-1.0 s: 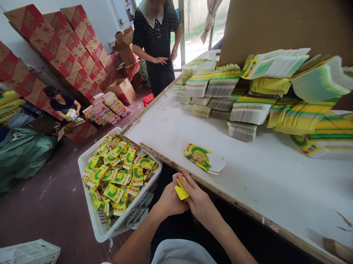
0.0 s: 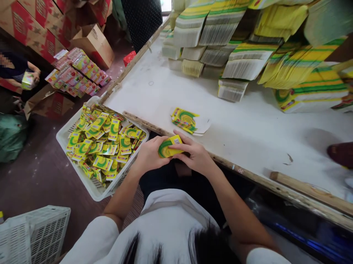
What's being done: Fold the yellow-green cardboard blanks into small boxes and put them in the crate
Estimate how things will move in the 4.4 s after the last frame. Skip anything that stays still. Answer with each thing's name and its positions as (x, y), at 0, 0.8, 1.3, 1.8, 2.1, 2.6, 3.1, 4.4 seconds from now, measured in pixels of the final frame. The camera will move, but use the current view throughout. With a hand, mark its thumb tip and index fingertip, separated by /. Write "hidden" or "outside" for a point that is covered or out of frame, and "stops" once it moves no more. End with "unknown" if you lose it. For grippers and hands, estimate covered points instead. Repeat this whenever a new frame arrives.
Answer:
yellow-green cardboard box blank: (188, 120) (185, 116) (177, 120) (158, 142) (162, 145) (169, 150) (170, 153) hidden
left hand: (169, 155)/(169, 139) (123, 140)/(107, 130) (167, 146)/(163, 132) unknown
right hand: (174, 153)/(167, 145) (191, 123)/(191, 119) (181, 131)/(188, 122) (163, 155)/(166, 145) (178, 147)/(174, 146) (176, 148)/(178, 132) (170, 155)/(166, 137) (191, 124)/(192, 119)

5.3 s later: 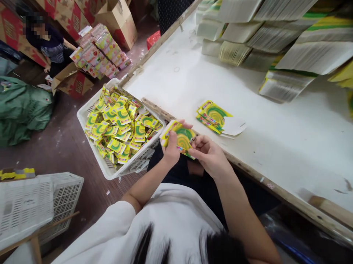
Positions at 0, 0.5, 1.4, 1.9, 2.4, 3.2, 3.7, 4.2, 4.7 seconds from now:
yellow-green cardboard box blank: (180, 139) (179, 137) (191, 140) (197, 156) (189, 150) (162, 134) hidden hidden hidden
yellow-green cardboard box blank: (217, 117) (217, 117) (217, 117) (217, 117) (217, 117) (217, 117) (214, 113) (175, 139) (179, 144)
left hand: (171, 129)/(181, 119) (168, 135)/(182, 124) (182, 148)/(169, 120) (193, 164)/(197, 142) (189, 160)/(187, 139) (160, 143)/(154, 129) (159, 144)/(155, 134) (175, 137)/(186, 131) (178, 145)/(176, 138)
right hand: (186, 151)/(195, 145) (187, 150)/(195, 140) (203, 147)/(196, 148) (196, 151)/(187, 135) (195, 153)/(186, 141) (193, 140)/(197, 121) (219, 126)/(224, 118) (185, 149)/(193, 138) (189, 149)/(188, 145)

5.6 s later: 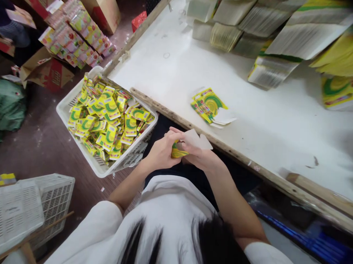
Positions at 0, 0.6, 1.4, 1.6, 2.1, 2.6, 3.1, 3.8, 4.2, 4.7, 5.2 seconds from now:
yellow-green cardboard box blank: (181, 147) (175, 141) (177, 137) (165, 129) hidden hidden hidden hidden hidden hidden hidden
yellow-green cardboard box blank: (212, 106) (212, 106) (212, 106) (212, 106) (206, 104) (208, 105) (171, 132) (167, 132) (187, 129) (186, 147) (182, 147)
left hand: (179, 154)/(183, 138) (174, 149)/(174, 134) (175, 146)/(175, 130) (161, 136)/(156, 121) (156, 134)/(151, 123) (182, 146)/(181, 134) (159, 132)/(178, 120) (157, 129)/(168, 126) (163, 138)/(161, 116) (185, 159)/(185, 131) (187, 159)/(183, 134)
right hand: (181, 143)/(170, 129) (182, 147)/(174, 138) (177, 145)/(175, 132) (175, 137)/(179, 116) (210, 116)/(215, 106) (212, 114)/(224, 105) (178, 139)/(187, 130) (171, 147)/(173, 136) (202, 133)/(193, 132) (191, 139)/(193, 122) (180, 149)/(175, 128)

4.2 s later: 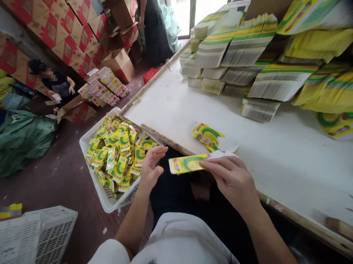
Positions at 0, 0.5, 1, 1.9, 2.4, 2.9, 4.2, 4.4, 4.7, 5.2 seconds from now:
yellow-green cardboard box blank: (190, 163) (192, 180) (188, 180) (184, 167) (183, 165) (119, 146) hidden hidden hidden hidden
yellow-green cardboard box blank: (211, 137) (211, 137) (211, 137) (211, 137) (211, 137) (211, 137) (193, 146) (172, 160) (174, 165) (175, 162)
left hand: (169, 171)/(167, 149) (194, 193)/(190, 163) (196, 192)/(189, 166) (187, 177)/(182, 162) (187, 177)/(183, 160) (137, 152)/(116, 141) (192, 172)/(188, 156) (165, 157)/(176, 147) (166, 166)/(178, 151) (164, 167)/(178, 151)
right hand: (206, 166)/(197, 165) (196, 172)/(197, 155) (187, 181)/(180, 161) (186, 172)/(181, 163) (186, 172)/(181, 164) (231, 144)/(229, 135) (200, 155)/(208, 148) (180, 173)/(186, 166) (180, 175)/(185, 168) (188, 176)/(189, 151)

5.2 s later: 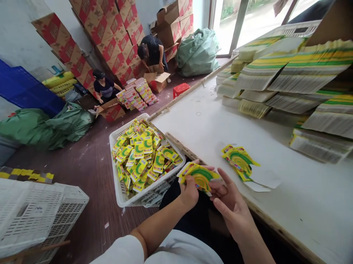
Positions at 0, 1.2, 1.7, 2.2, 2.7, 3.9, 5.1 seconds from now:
yellow-green cardboard box blank: (200, 177) (204, 187) (220, 218) (212, 217) (216, 225) (140, 150) hidden
yellow-green cardboard box blank: (243, 163) (243, 163) (243, 163) (243, 163) (243, 163) (238, 157) (232, 156)
left hand: (188, 177)/(204, 166) (217, 212)/(210, 173) (225, 234)/(226, 195) (222, 242)/(213, 195) (222, 251)/(219, 202) (146, 157)/(135, 145) (167, 175)/(168, 170)
right hand: (212, 195)/(216, 170) (220, 199)/(202, 193) (224, 213)/(212, 185) (215, 225)/(205, 201) (222, 234)/(206, 212) (244, 166)/(245, 163) (243, 165)/(247, 158)

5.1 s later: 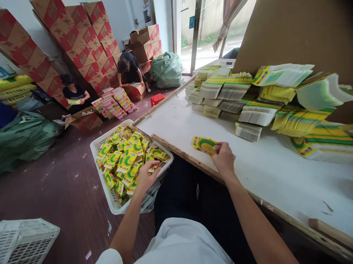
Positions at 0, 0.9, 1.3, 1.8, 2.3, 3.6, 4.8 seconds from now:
yellow-green cardboard box blank: (205, 145) (174, 164) (174, 164) (180, 163) (187, 167) (187, 170) hidden
yellow-green cardboard box blank: (207, 147) (215, 150) stops
left hand: (160, 167)/(160, 164) (169, 156)/(177, 158) (167, 154)/(175, 157) (170, 154)/(170, 155) (192, 179)/(187, 161) (188, 179)/(186, 165) (169, 160)/(166, 152)
right hand: (213, 150)/(215, 145) (178, 175)/(183, 164) (176, 175)/(177, 167) (193, 165)/(189, 165) (191, 170)/(199, 152) (192, 175)/(187, 161) (212, 159)/(211, 150)

